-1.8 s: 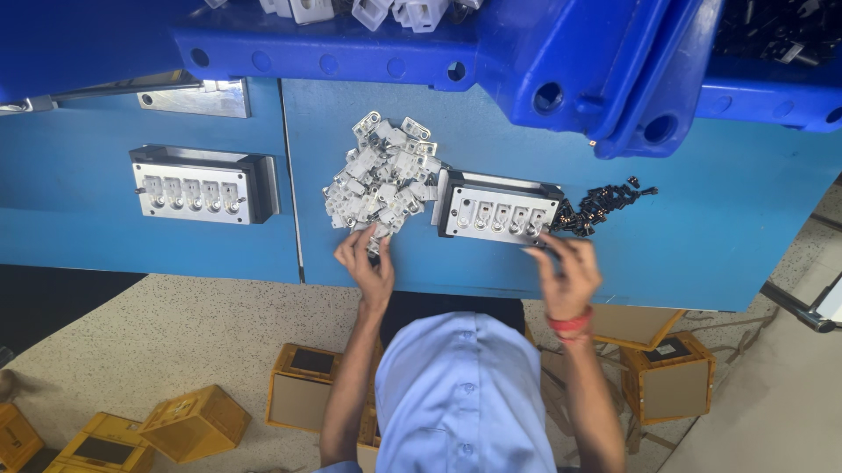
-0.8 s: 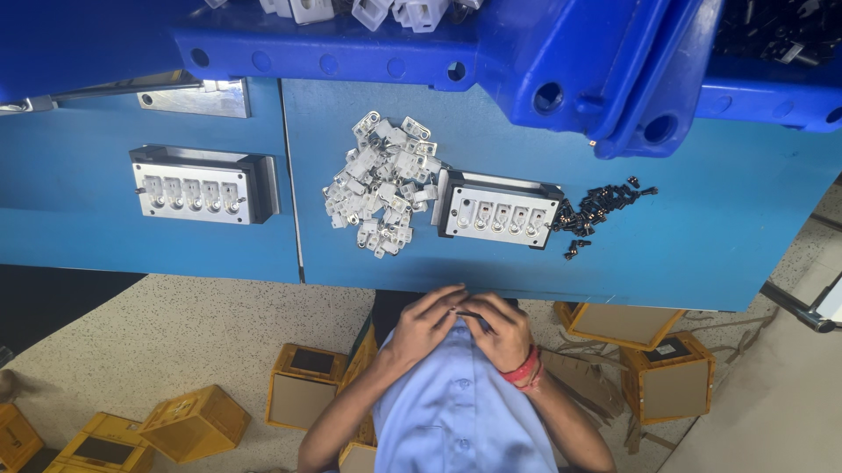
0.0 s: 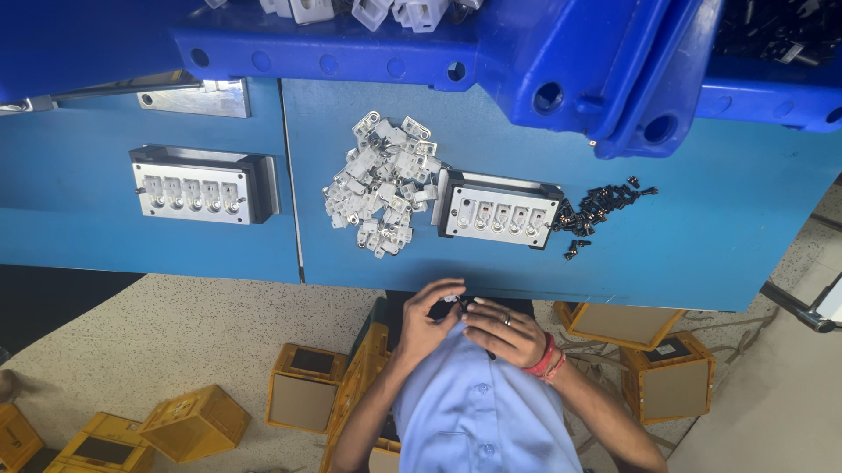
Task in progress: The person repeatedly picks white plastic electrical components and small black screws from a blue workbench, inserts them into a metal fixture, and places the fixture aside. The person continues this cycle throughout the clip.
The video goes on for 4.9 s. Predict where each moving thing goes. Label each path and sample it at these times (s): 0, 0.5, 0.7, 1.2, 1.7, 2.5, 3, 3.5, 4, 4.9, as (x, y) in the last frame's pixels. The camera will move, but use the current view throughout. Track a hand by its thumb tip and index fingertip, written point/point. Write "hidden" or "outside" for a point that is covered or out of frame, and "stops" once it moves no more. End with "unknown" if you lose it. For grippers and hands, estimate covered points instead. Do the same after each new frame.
white plastic component: (451, 300) (473, 248) (474, 258) (467, 262) (467, 212) stops
white plastic component: hidden hidden hidden hidden hidden hidden (411, 271) (434, 274) (456, 277) (468, 296)
thin black screwdriver: hidden hidden hidden (534, 264) hidden hidden hidden hidden hidden (486, 325)
left hand: (456, 308)/(461, 289) (435, 296)/(419, 255) (408, 275)/(398, 252) (403, 253)/(391, 240) (401, 251)/(391, 241) (401, 252)/(390, 241) (422, 263)/(417, 252) (481, 207)/(465, 192) (461, 284)/(463, 265) (470, 302)/(480, 281)
right hand: (476, 345)/(470, 333) (474, 271)/(475, 261) (484, 258)/(485, 247) (477, 271)/(470, 251) (456, 220)/(468, 197) (468, 233)/(484, 205) (592, 272)/(598, 262) (576, 264)/(585, 259) (574, 256)/(585, 252) (496, 354)/(493, 344)

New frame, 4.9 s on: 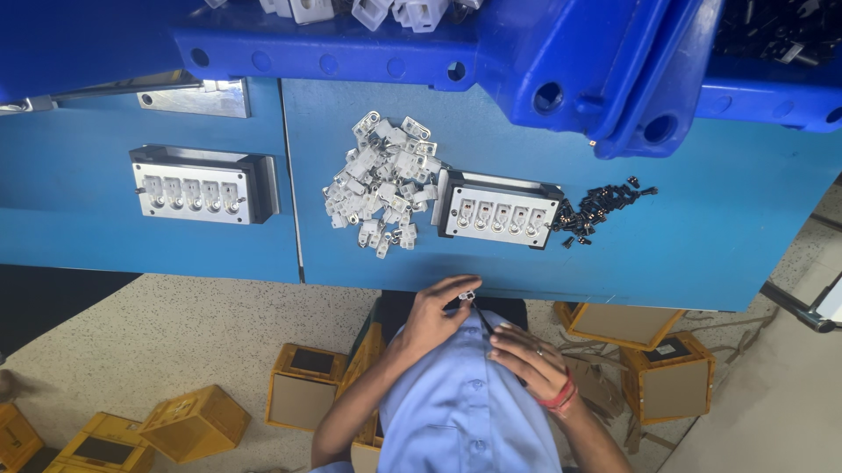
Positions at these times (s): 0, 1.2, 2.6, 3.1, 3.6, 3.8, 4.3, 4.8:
white plastic component: (467, 296) (472, 286) (437, 256) stops
thin black screwdriver: (485, 325) hidden hidden hidden (629, 259) stops
handful of small black screws: hidden hidden hidden hidden (495, 356) (493, 326) (479, 303) (485, 307)
left hand: (470, 301)/(480, 280) (469, 291)/(473, 271) outside (689, 238)/(673, 228) (489, 339)/(509, 347) (512, 323)/(520, 313) (500, 302)/(505, 295) (505, 319)/(503, 313)
right hand: (495, 354)/(493, 344) (514, 332)/(503, 320) (616, 264)/(620, 250) (637, 133)/(649, 114) (634, 135)/(637, 127) (583, 275)/(582, 265) (510, 311)/(518, 300) (502, 332)/(506, 311)

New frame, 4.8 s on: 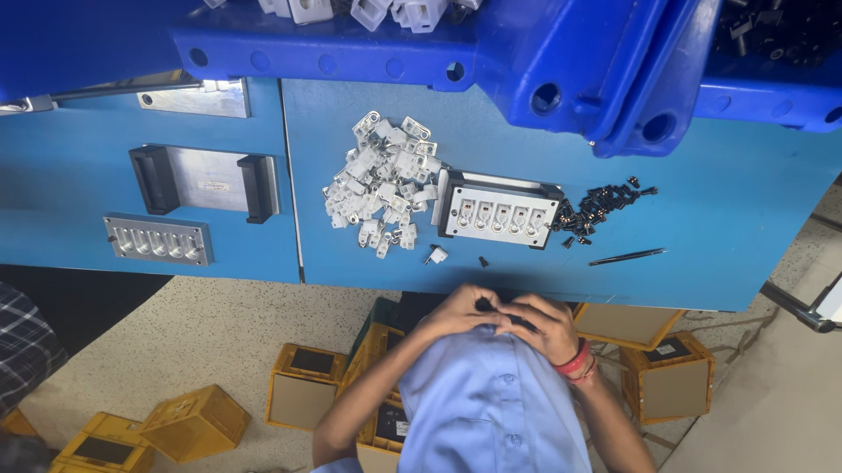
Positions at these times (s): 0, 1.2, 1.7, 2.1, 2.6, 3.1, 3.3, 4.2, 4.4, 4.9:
handful of small black screws: (484, 305) (478, 298) (496, 297) (481, 285) (489, 307) (485, 309) (481, 301) (491, 285) (484, 277) (486, 307)
left hand: (504, 316)/(502, 310) (499, 294)/(501, 295) (524, 309)/(534, 296) (499, 283)/(498, 279) (505, 297)/(512, 293) (504, 303)/(507, 293) (502, 295)/(505, 287) (516, 291)/(515, 280) (499, 274)/(501, 262) (496, 301)/(504, 288)
right hand: (502, 330)/(506, 308) (551, 273)/(549, 269) (519, 318)/(533, 303) (533, 280)/(544, 258) (611, 144)/(616, 144) (602, 152)/(610, 138) (575, 225)/(573, 218) (517, 302)/(515, 281) (520, 285)/(528, 257) (610, 159)/(625, 152)

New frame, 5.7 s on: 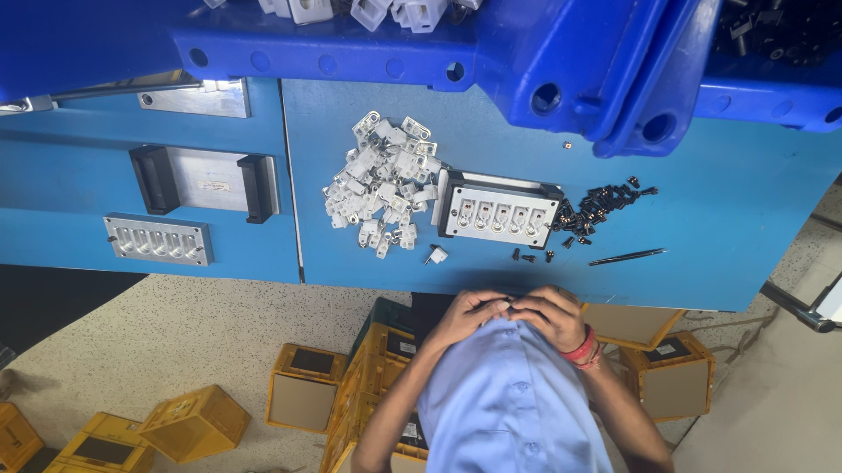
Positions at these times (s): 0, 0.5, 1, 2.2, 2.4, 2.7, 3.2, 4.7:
handful of small black screws: (480, 306) (494, 300) (508, 294) (501, 298) (499, 293) (498, 284) (484, 294) (483, 311)
left hand: (505, 305)/(514, 300) (511, 318)/(519, 317) (519, 288)/(527, 283) (524, 306)/(522, 302) (519, 285)/(518, 277) (507, 283)/(511, 270) (510, 289)/(514, 278) (502, 302)/(504, 302)
right hand: (512, 318)/(519, 304) (524, 327)/(526, 311) (553, 274)/(567, 259) (516, 313)/(524, 295) (529, 283)/(538, 262) (577, 201)/(583, 188) (569, 230)/(566, 227) (553, 146)/(562, 131)

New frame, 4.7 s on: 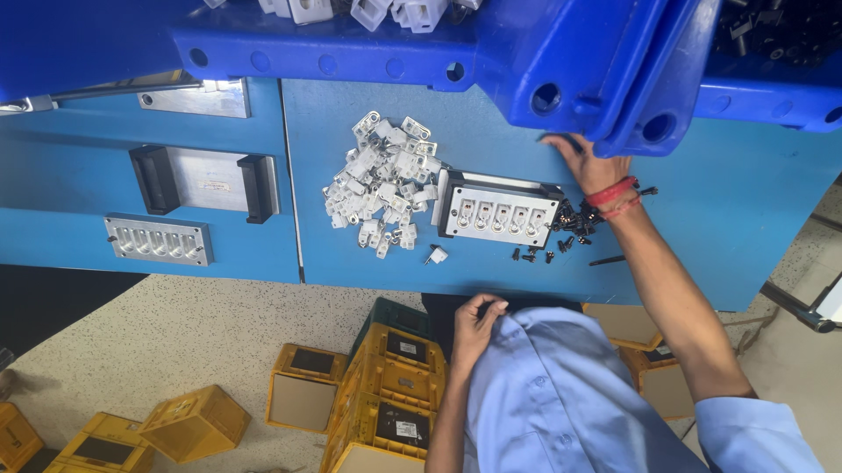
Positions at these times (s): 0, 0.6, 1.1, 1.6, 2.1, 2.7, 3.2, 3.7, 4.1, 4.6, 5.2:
handful of small black screws: (483, 310) (493, 306) (480, 285) hidden hidden hidden hidden hidden hidden hidden hidden
small black screw: hidden (525, 310) (501, 257) stops
left hand: (502, 302)/(503, 301) (520, 312)/(527, 306) (487, 282)/(493, 271) (485, 290)/(495, 279) (486, 291)/(491, 276) (503, 304)/(507, 298) (512, 341)/(511, 332) (471, 300)/(476, 285) (476, 304)/(483, 294) (489, 310)/(490, 291) (499, 301)/(500, 284)
right hand: (552, 146)/(561, 131) (525, 318)/(533, 307) (508, 284)/(512, 261) (602, 114)/(606, 102) (604, 113)/(607, 105) (512, 307)/(511, 294) (525, 344)/(518, 325) (533, 258)/(537, 253) (522, 172)/(526, 162) (507, 314)/(504, 304) (516, 297)/(526, 272)

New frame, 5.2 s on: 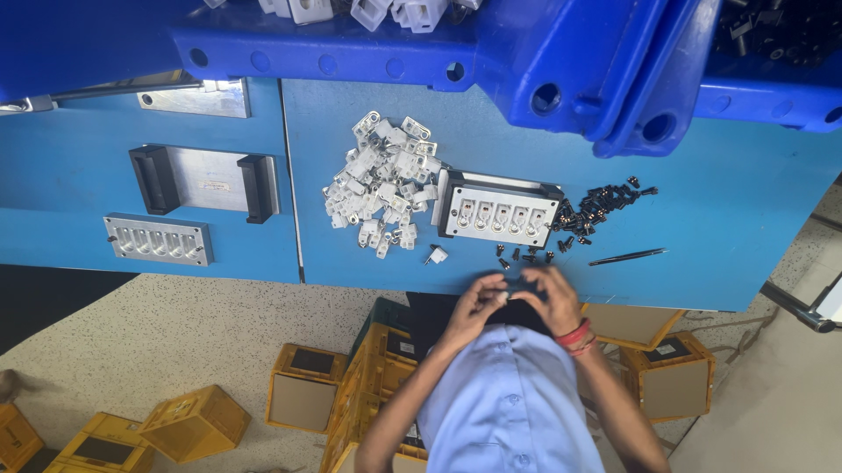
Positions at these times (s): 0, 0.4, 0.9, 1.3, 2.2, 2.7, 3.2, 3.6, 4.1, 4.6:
metal five-slot fixture plate: (500, 217) (500, 217) (500, 217) (500, 217) (500, 217) (500, 217) (501, 218) (446, 237) (193, 196) (192, 192)
white plastic component: (467, 213) (467, 213) (467, 213) (467, 213) (467, 213) (467, 213) (468, 212) (335, 205) (155, 194) (153, 190)
thin black screwdriver: (628, 256) (628, 256) (628, 256) (628, 256) (628, 256) (628, 256) (627, 266) (620, 272) (498, 275) (528, 307)
left hand: (501, 301)/(501, 283) (465, 311)/(470, 298) (490, 318)/(497, 315) (514, 307)/(520, 307) (519, 317)/(515, 313) (500, 280)/(496, 268) (492, 240)/(484, 224) (428, 254)/(415, 234) (187, 213)/(196, 197) (215, 279)/(183, 222)
right hand: (517, 297)/(527, 272) (548, 153)/(547, 139) (517, 309)/(516, 302) (520, 315)/(533, 307) (517, 323)/(527, 306) (532, 295)/(537, 266) (620, 274)/(626, 263) (614, 269)/(625, 267) (491, 274)/(503, 266) (520, 304)/(528, 294)

